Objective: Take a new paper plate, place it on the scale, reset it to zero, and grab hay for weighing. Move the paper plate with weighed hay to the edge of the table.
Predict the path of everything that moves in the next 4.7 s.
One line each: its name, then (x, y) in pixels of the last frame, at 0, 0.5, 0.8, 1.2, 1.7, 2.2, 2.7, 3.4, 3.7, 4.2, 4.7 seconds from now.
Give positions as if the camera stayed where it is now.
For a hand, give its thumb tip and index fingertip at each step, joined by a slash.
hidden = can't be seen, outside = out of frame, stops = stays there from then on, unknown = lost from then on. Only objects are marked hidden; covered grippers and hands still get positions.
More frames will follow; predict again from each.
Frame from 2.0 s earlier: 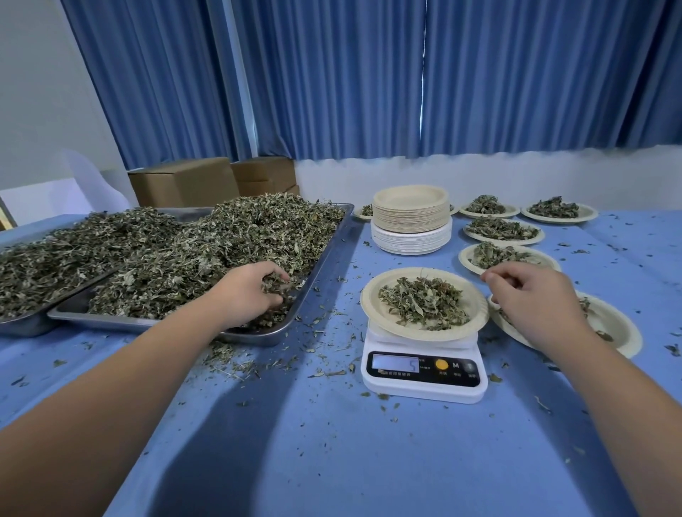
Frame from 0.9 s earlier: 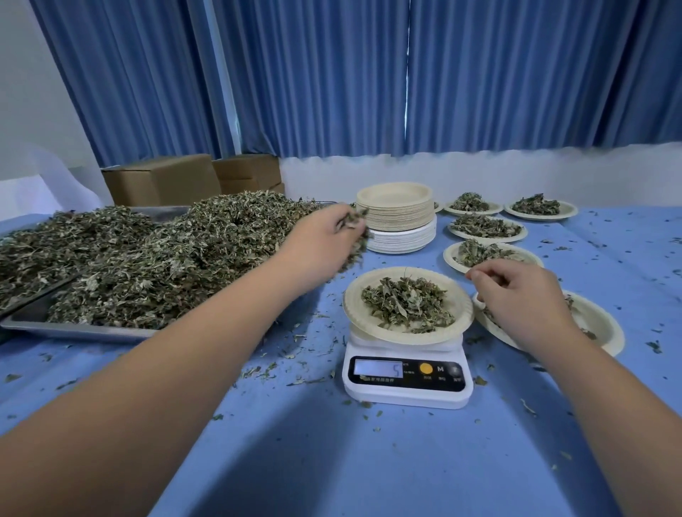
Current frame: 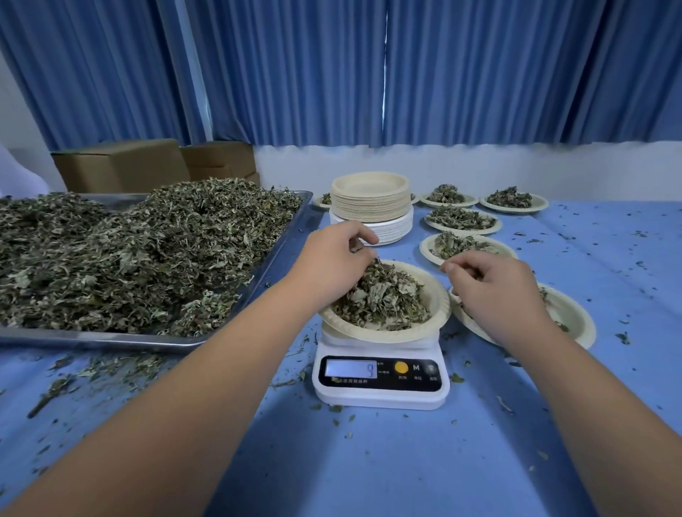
beige paper plate: (386, 301) (386, 301) (386, 301) (386, 301) (386, 301) (393, 282) (474, 226) (547, 237) (545, 231) stops
handful of dried hay: (373, 275) (336, 232) (242, 233) hidden hidden hidden hidden hidden hidden hidden hidden
left hand: (374, 245)/(378, 241) (318, 222)/(326, 209) (238, 224)/(243, 212) (239, 249)/(230, 236) (315, 267)/(320, 262) (342, 259)/(336, 252) (337, 221)/(341, 212) (320, 252)/(329, 245) (322, 254)/(331, 248) stops
right hand: (448, 263)/(440, 275) (449, 264)/(439, 277) (447, 264)/(438, 271) (451, 262)/(440, 268) (438, 273)/(460, 312) (450, 265)/(442, 265) (535, 243)/(533, 242) (579, 248)/(583, 246) (570, 240)/(579, 237) (543, 230)/(544, 231) (375, 170)/(372, 169)

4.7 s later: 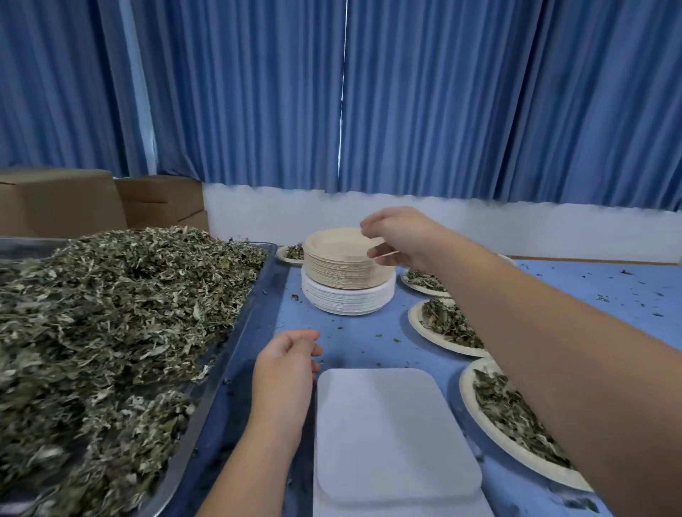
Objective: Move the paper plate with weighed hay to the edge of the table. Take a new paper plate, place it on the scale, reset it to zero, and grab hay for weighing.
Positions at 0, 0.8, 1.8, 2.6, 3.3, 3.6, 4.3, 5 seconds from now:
beige paper plate: (344, 243) (339, 223) (383, 417) (391, 420) stops
handful of dried hay: hidden hidden hidden hidden (162, 451) (138, 452) (400, 363) (402, 432)
left hand: (307, 341)/(320, 332) (307, 340)/(318, 330) (268, 324)/(292, 334) (208, 378)/(177, 403) (208, 458)/(144, 499) (191, 452)/(159, 488) (449, 364)/(431, 346) (215, 331)/(220, 316)
right hand: (363, 233)/(359, 231) (357, 232)/(349, 235) (456, 472)/(428, 466) (482, 394)/(479, 410) (489, 390)/(483, 404) (487, 390)/(479, 403) (487, 388)/(480, 398) (477, 381)/(469, 393)

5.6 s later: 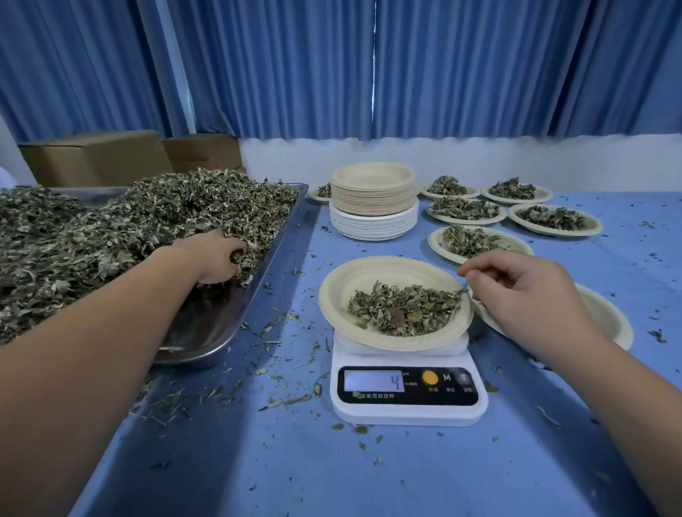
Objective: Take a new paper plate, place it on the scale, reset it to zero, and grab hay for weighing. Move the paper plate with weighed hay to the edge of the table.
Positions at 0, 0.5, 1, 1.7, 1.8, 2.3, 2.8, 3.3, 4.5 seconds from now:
beige paper plate: (395, 302) (395, 302) (395, 302) (395, 302) (395, 302) (395, 302) (395, 302) (395, 302) (449, 266)
handful of dried hay: hidden hidden (225, 250) (231, 202) (255, 183) (411, 270) (391, 279) (391, 279) hidden
left hand: (239, 265)/(244, 241) (237, 269)/(249, 257) (247, 256)/(221, 240) (251, 197)/(242, 205) (281, 176)/(275, 187) (441, 229)/(431, 243) (372, 170)/(393, 193) (303, 238)/(293, 264) (336, 232)/(362, 245)
right hand: (468, 274)/(457, 279) (472, 274)/(462, 281) (477, 275)/(465, 282) (479, 273)/(466, 280) (480, 272)/(468, 278) (475, 273)/(467, 279) (476, 274)/(466, 280) (478, 274)/(466, 279) (517, 263)/(515, 259)

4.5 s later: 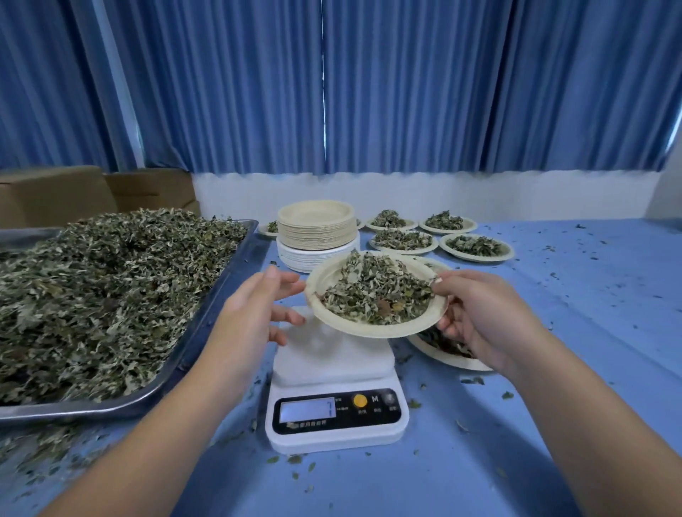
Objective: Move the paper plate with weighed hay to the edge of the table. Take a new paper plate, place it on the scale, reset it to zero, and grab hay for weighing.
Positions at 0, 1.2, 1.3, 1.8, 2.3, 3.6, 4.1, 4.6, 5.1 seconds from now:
beige paper plate: (376, 294) (520, 286) stops
beige paper plate: (315, 213) (315, 213) (315, 213) (315, 213) (315, 213) (304, 209) (305, 205) (307, 226) (326, 320)
left hand: (271, 269)/(296, 280) (264, 301)/(272, 300) (265, 302)/(272, 301) (266, 302)/(274, 301) (256, 302)/(268, 305) (264, 301)/(271, 313) (265, 301)/(271, 312) (263, 303)/(271, 309) (247, 302)/(257, 298)
right hand: (433, 289)/(431, 285) (546, 299)/(551, 296) (544, 299)/(547, 298) (533, 293)/(534, 287) (356, 235)/(352, 238) (321, 211)/(313, 215) (325, 206)/(316, 211) (340, 255)/(332, 256) (365, 344)/(351, 352)

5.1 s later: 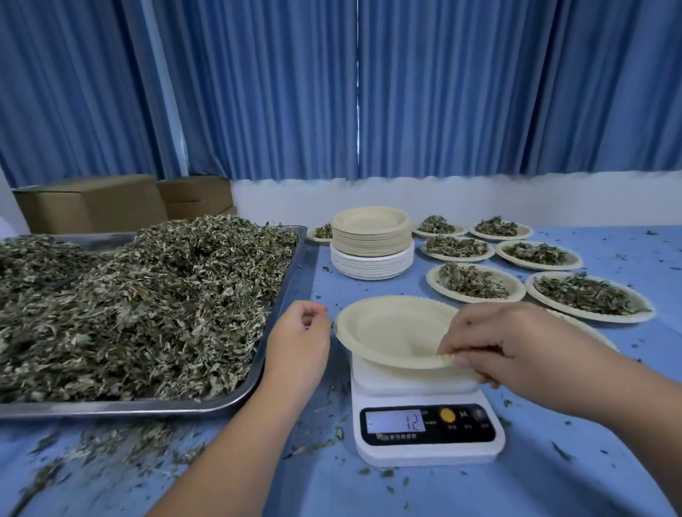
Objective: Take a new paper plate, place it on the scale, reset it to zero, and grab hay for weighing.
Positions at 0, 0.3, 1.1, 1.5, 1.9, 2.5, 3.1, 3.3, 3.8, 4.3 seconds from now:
beige paper plate: (403, 330) (416, 339) (421, 339) (421, 339) (425, 340) (428, 348) stops
handful of dried hay: hidden hidden hidden hidden hidden (249, 332) (453, 355) stops
left hand: (319, 309)/(328, 306) (295, 285)/(304, 279) (291, 337)/(252, 354) (288, 354)/(246, 352) (279, 354)/(244, 364) (270, 318)/(244, 345) (473, 315)/(434, 273) (408, 288)/(378, 270) (246, 343)/(223, 370) (271, 345)/(248, 355)
right hand: (452, 357)/(437, 365) (463, 363)/(443, 363) (478, 308)/(467, 311) (491, 299)/(476, 296) (473, 314)/(467, 313) (483, 305)/(475, 312) (484, 300)/(478, 309) (485, 298)/(479, 307) (483, 299)/(478, 310) (484, 300)/(481, 314)

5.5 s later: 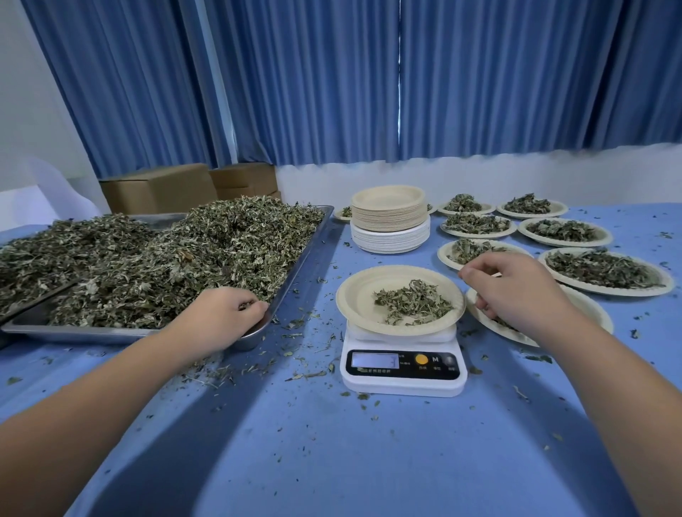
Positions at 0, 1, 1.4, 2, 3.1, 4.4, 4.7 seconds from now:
handful of dried hay: (247, 306) (403, 289) (403, 289) (403, 289) (403, 289) hidden hidden
handful of dried hay: hidden hidden hidden hidden (245, 304) (414, 278) (406, 287)
left hand: (263, 299)/(247, 324) (339, 217)/(330, 247) (287, 283)/(276, 290) (289, 289)/(270, 304) (265, 287)/(258, 300) (425, 238)/(406, 268) (417, 224)/(421, 252)

